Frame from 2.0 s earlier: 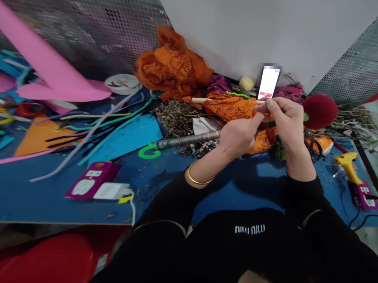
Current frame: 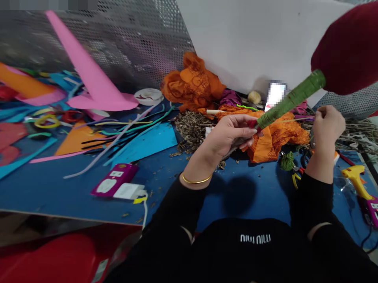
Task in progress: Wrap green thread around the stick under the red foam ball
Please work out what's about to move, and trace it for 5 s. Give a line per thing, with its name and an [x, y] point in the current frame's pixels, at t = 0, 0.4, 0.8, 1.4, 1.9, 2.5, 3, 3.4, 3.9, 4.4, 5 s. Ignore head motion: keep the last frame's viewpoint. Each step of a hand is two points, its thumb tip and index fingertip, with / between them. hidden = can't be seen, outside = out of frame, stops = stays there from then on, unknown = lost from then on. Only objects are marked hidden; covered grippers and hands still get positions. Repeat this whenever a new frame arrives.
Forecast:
stick with red foam ball: [273, 115] [268, 106] [266, 107] [268, 114] [266, 128] [265, 136] [268, 137] [267, 135] [259, 130] [274, 125] [264, 107]
green thread: [317, 112] [263, 125] [283, 119] [280, 123] [276, 120] [270, 118] [273, 117] [270, 118] [323, 110] [307, 112] [280, 116]
left hand: [258, 133]/[258, 125] [257, 127]/[255, 118] [258, 125]/[258, 119] [263, 128]/[259, 120] [264, 135]/[264, 132] [261, 138]/[263, 134] [262, 140]/[267, 132] [261, 137]/[263, 137] [251, 135]/[258, 130] [261, 139]/[261, 131] [257, 123]/[256, 118]
right hand: [312, 114]/[312, 112] [260, 125]/[255, 124] [287, 119]/[275, 129] [283, 115]/[276, 132] [280, 116]/[269, 129] [269, 113]/[259, 121] [271, 111]/[262, 121] [268, 113]/[263, 122] [338, 102]/[335, 111] unknown

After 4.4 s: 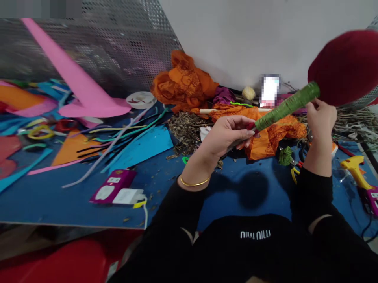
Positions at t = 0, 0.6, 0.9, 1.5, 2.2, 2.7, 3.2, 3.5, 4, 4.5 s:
stick with red foam ball: [267, 120] [256, 102] [260, 111] [260, 112] [259, 110] [259, 112] [258, 110] [257, 109] [257, 106] [256, 110]
green thread: [301, 105] [272, 110] [266, 114] [267, 112] [257, 116] [256, 116] [258, 117] [256, 117] [257, 114] [252, 122]
left hand: [255, 135]/[255, 127] [250, 119]/[248, 114] [256, 127]/[256, 117] [254, 119]/[253, 118] [247, 120]/[251, 119] [249, 127]/[253, 121] unknown

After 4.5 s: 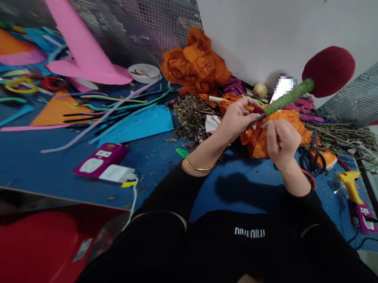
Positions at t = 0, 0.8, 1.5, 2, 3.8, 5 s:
stick with red foam ball: [271, 109] [269, 134] [266, 135] [262, 136] [276, 120] [273, 114]
green thread: [269, 121] [285, 114] [282, 123] [286, 114] [308, 121] [290, 113]
left hand: [261, 116]/[260, 110] [266, 134]/[267, 135] [265, 134]/[263, 137] [263, 137]/[267, 137] [262, 125]/[268, 119] [266, 125]/[269, 115]
right hand: [269, 123]/[263, 137] [289, 110]/[271, 119] [287, 120]/[273, 134] [287, 108]/[278, 117] [304, 113]/[300, 117] [294, 108]/[287, 128]

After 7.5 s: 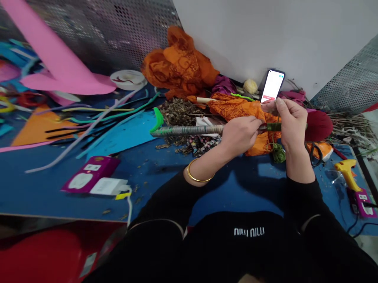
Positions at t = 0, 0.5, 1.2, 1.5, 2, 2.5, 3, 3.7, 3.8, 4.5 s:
stick with red foam ball: [258, 127] [256, 128] [242, 112] [254, 118] [263, 100] [262, 99] [266, 111] [254, 123] [254, 124] [254, 127]
green thread: [275, 103] [272, 107] [320, 100] [296, 106] [261, 116] [274, 107] [278, 111] [270, 107] stops
left hand: [257, 129]/[260, 127] [259, 130]/[267, 125] [240, 114]/[248, 107] [246, 123]/[254, 116] [249, 116]/[254, 105] [254, 115]/[257, 108] [257, 122]/[262, 116] [260, 123]/[263, 119] [258, 124]/[262, 119] [255, 129]/[260, 124]
right hand: [276, 94]/[268, 108] [271, 101]/[266, 111] [340, 96]/[336, 106] unknown

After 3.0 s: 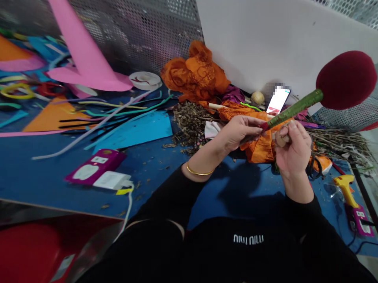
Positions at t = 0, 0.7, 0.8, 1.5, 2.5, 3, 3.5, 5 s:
stick with red foam ball: [273, 123] [260, 132] [260, 133] [259, 136] [258, 133] [244, 124] [271, 120] [261, 126]
green thread: [286, 124] [278, 120] [278, 120] [277, 118] [282, 118] [317, 120] [284, 133] [287, 120]
left hand: [265, 132]/[268, 126] [266, 133]/[269, 129] [265, 133]/[267, 130] [260, 138]/[266, 134] [260, 135]/[268, 130] [248, 126]/[258, 123] [257, 127]/[267, 116] [261, 129]/[265, 125]
right hand: [290, 118]/[283, 134] [280, 116]/[268, 123] [278, 116]/[266, 122] [277, 113]/[268, 121] [284, 116]/[281, 124] [328, 119]/[331, 122] [283, 120]/[282, 116] [295, 115]/[284, 129]

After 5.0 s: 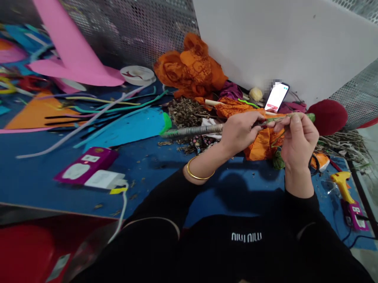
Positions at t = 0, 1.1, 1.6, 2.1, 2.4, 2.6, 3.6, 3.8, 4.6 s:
stick with red foam ball: [260, 123] [258, 134] [245, 120] [269, 118] [273, 110] [269, 104] [273, 118] [269, 120] [263, 132]
green thread: [286, 117] [282, 115] [314, 115] [308, 121] [275, 119] [271, 119] [274, 126] [277, 123] [278, 116]
left hand: [259, 126]/[263, 122] [264, 136]/[270, 134] [248, 122]/[257, 117] [257, 125]/[263, 115] [260, 123]/[264, 112] [257, 119]/[262, 108] [266, 124]/[269, 119] [262, 126]/[265, 121] [263, 133]/[264, 131]
right hand: [294, 112]/[283, 126] [284, 105]/[278, 117] [328, 112]/[328, 110] [307, 114]/[304, 116] [272, 117]/[268, 115] [268, 121]/[265, 129] [277, 124]/[269, 137] [279, 121]/[271, 134] [278, 111]/[269, 119]

